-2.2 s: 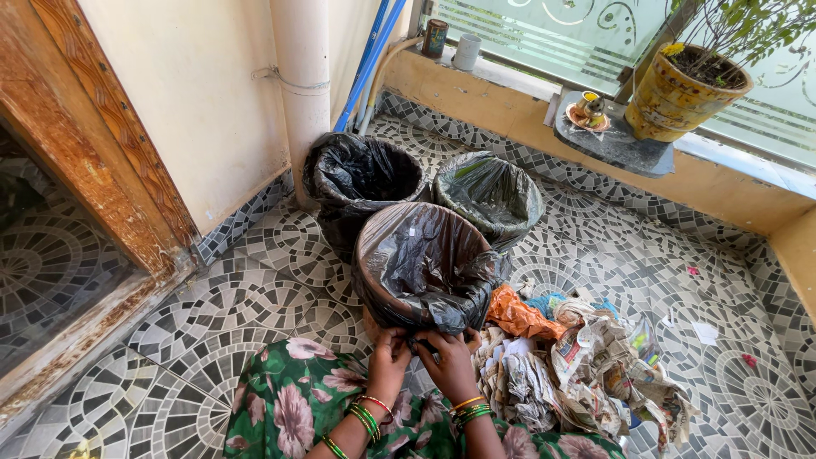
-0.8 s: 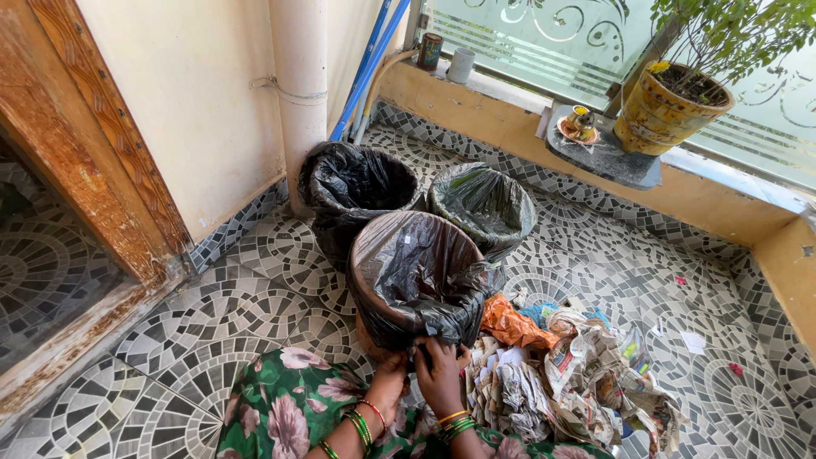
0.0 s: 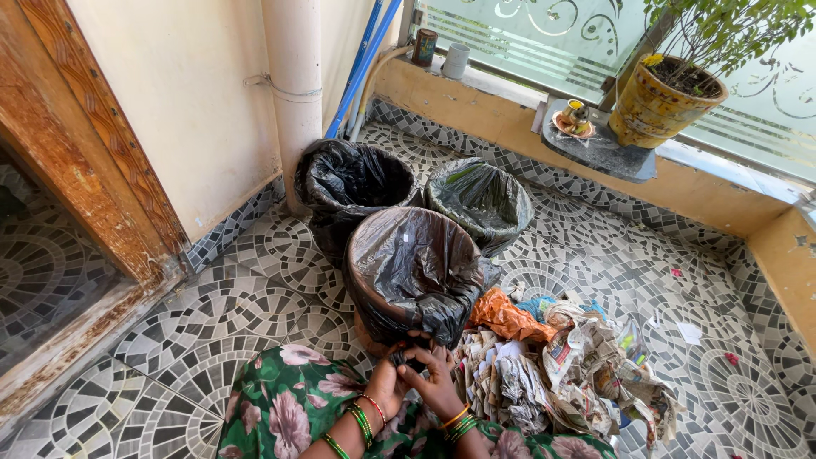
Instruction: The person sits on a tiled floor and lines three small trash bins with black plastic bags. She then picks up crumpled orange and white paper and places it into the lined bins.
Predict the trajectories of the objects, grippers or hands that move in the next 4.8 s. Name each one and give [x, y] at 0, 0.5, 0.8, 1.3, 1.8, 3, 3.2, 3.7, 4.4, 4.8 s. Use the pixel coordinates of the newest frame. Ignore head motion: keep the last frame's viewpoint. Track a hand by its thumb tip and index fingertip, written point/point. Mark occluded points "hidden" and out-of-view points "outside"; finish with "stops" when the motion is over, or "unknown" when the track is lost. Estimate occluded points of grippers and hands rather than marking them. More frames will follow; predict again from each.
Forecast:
left hand: [401, 347]/[411, 344] [412, 358]/[419, 358] [410, 355]/[411, 352] [398, 349]/[402, 357] [406, 354]/[399, 352] [404, 368]/[415, 357] [403, 369]/[413, 355] [409, 370]/[424, 355] [405, 351]/[410, 350] [387, 339]/[391, 335]
right hand: [401, 370]/[404, 358] [417, 342]/[418, 338] [422, 349]/[413, 339] [412, 355]/[404, 343] [420, 358]/[410, 344] [423, 352]/[427, 347] [426, 355]/[431, 348] [428, 360]/[421, 345] [433, 354]/[437, 349] [452, 346]/[461, 345]

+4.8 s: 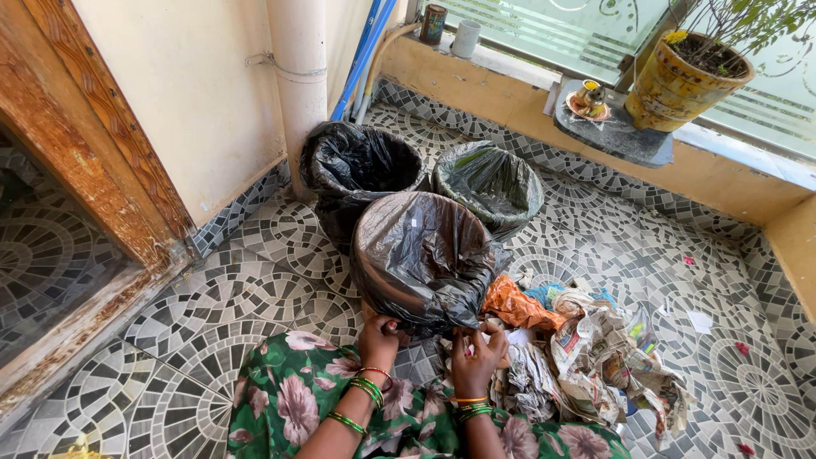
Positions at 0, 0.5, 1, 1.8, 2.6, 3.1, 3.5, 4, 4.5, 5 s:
orange bin with black liner: [423, 263] [421, 262] [426, 262] [425, 262] [423, 262] [423, 267] [424, 268] [425, 273] [426, 276] [434, 281]
left hand: [391, 325]/[395, 320] [392, 321]/[392, 319] [369, 302]/[364, 293] [358, 275]/[362, 259] [349, 284]/[360, 275] [341, 290]/[357, 286] [346, 291]/[362, 287] [350, 291]/[365, 285] [346, 294]/[365, 290] [357, 298]/[372, 296]
right hand: [457, 332]/[465, 331] [460, 327]/[468, 324] [473, 331]/[476, 317] [489, 290]/[494, 277] [496, 317]/[501, 301] [480, 306]/[493, 286] [471, 309]/[479, 284] [497, 304]/[503, 292] [484, 305]/[482, 303] [489, 315]/[488, 313]

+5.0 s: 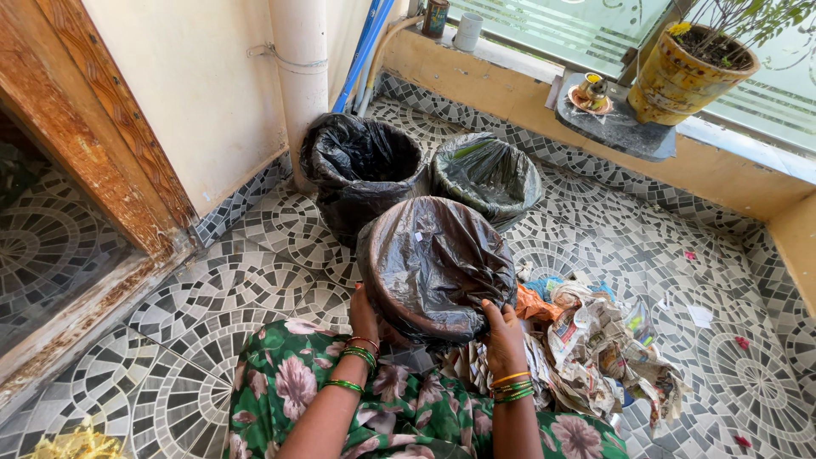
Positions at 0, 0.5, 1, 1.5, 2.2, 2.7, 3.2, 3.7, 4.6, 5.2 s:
orange bin with black liner: [435, 270] [446, 267] [520, 277] [622, 271] [671, 209] [661, 215] [625, 212] [615, 215] [582, 221] [589, 218]
green bin with black liner: [487, 179] [487, 179] [487, 179] [487, 179] [487, 179] [487, 179] [487, 179] [504, 187] [472, 193] [480, 195]
left hand: [358, 287]/[373, 285] [359, 287]/[368, 284] [420, 306]/[417, 278] [465, 346]/[460, 308] [560, 290]/[559, 256] [595, 228]/[586, 232] [550, 235]/[559, 221] [506, 212]/[503, 199] [448, 207]/[458, 204] [466, 223]/[477, 205]
right hand: [488, 303]/[488, 301] [507, 307]/[508, 300] [596, 331]/[590, 322] [679, 355]/[677, 345] [699, 285]/[698, 272] [655, 271]/[668, 278] [621, 258]/[622, 254] [610, 255]/[615, 258] [595, 254]/[589, 253] [589, 257]/[582, 257]

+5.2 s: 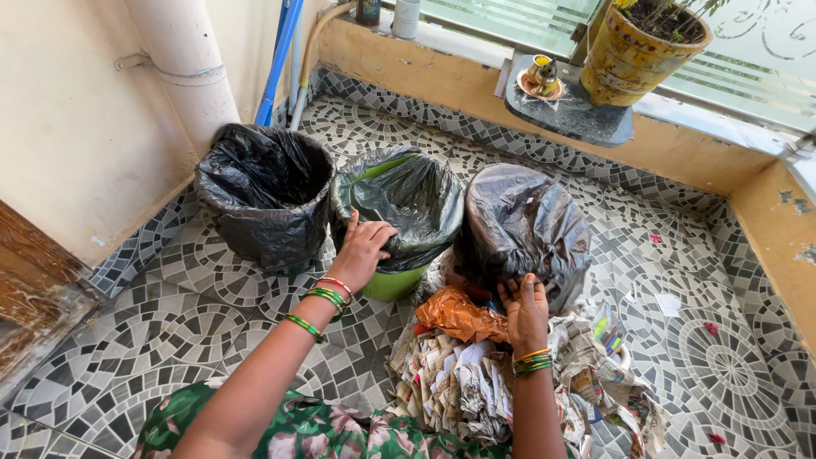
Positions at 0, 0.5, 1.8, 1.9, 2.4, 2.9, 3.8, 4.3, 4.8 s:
pile of crumpled newspaper and scraps: [507, 376] [507, 376] [535, 383] [536, 389] [552, 392] [573, 405] [564, 415] stops
crumpled orange paper: [460, 316] [460, 316] [479, 321] [481, 319] [509, 339] [546, 357] [549, 377] stops
left hand: [384, 253]/[394, 231] [293, 247]/[273, 212] [304, 272]/[310, 251] [358, 299]/[361, 285] [440, 387]/[421, 356] [476, 408]/[457, 372] [434, 387]/[428, 362] [336, 298]/[336, 280] [282, 239]/[283, 216]
right hand: [532, 277]/[526, 276] [518, 285]/[519, 280] [405, 333]/[406, 308] [400, 334]/[405, 306] [419, 357]/[431, 325] [453, 375]/[465, 339] [496, 317]/[505, 313] [501, 292]/[520, 258] [506, 261]/[503, 247]

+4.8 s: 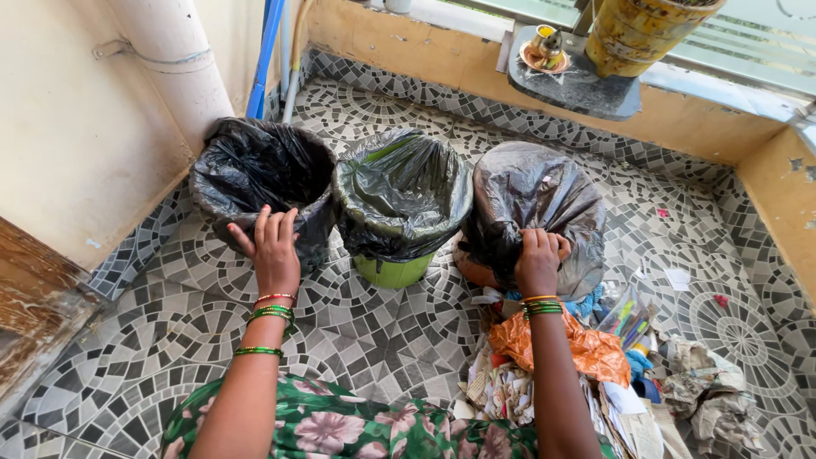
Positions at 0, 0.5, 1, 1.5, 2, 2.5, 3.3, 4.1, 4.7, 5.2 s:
orange bin with black liner: [535, 219] [514, 240] [492, 257] [501, 257] [500, 261] [506, 259] [505, 263] [503, 274] stops
green bin with black liner: [400, 205] [400, 205] [400, 205] [359, 233] [352, 236] [358, 235] [351, 232] stops
dark bin with black liner: [263, 191] [226, 214] [202, 221] stops
left hand: [294, 234]/[294, 211] [229, 254]/[246, 238] [279, 271]/[259, 232] [311, 262]/[322, 255] [308, 286]/[332, 256] [332, 286]/[341, 258] [333, 289]/[342, 255] [341, 314]/[357, 282] [341, 319]/[360, 289] [352, 360]/[372, 327]
right hand: [526, 247]/[521, 232] [524, 276]/[515, 258] [486, 300]/[482, 278] [512, 304]/[496, 281] [503, 320]/[490, 283] [523, 305]/[504, 284] [500, 246]/[499, 225] [484, 351]/[477, 327] [491, 366]/[500, 333] [489, 376]/[486, 347]

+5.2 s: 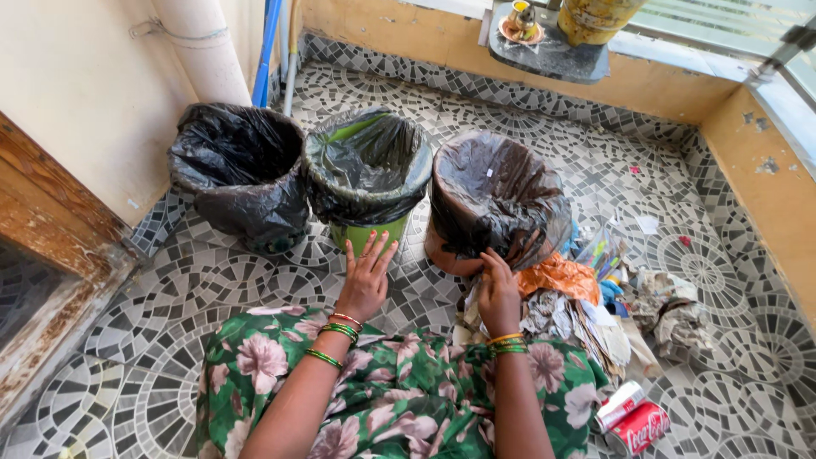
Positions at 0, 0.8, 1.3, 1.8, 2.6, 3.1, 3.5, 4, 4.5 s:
left hand: [380, 272]/[395, 243] [390, 313]/[394, 278] [400, 341]/[397, 340] [406, 365]/[403, 357] [403, 365]/[397, 366] [410, 384]/[403, 383] [419, 384]/[415, 381] [426, 382]/[418, 377] [442, 341]/[448, 330]
right hand: [488, 277]/[485, 254] [454, 299]/[447, 274] [454, 300]/[447, 279] [461, 320]/[450, 306] [413, 355]/[418, 350] [427, 386]/[432, 382] [426, 395]/[433, 389] [435, 379]/[441, 377] [459, 340]/[455, 327]

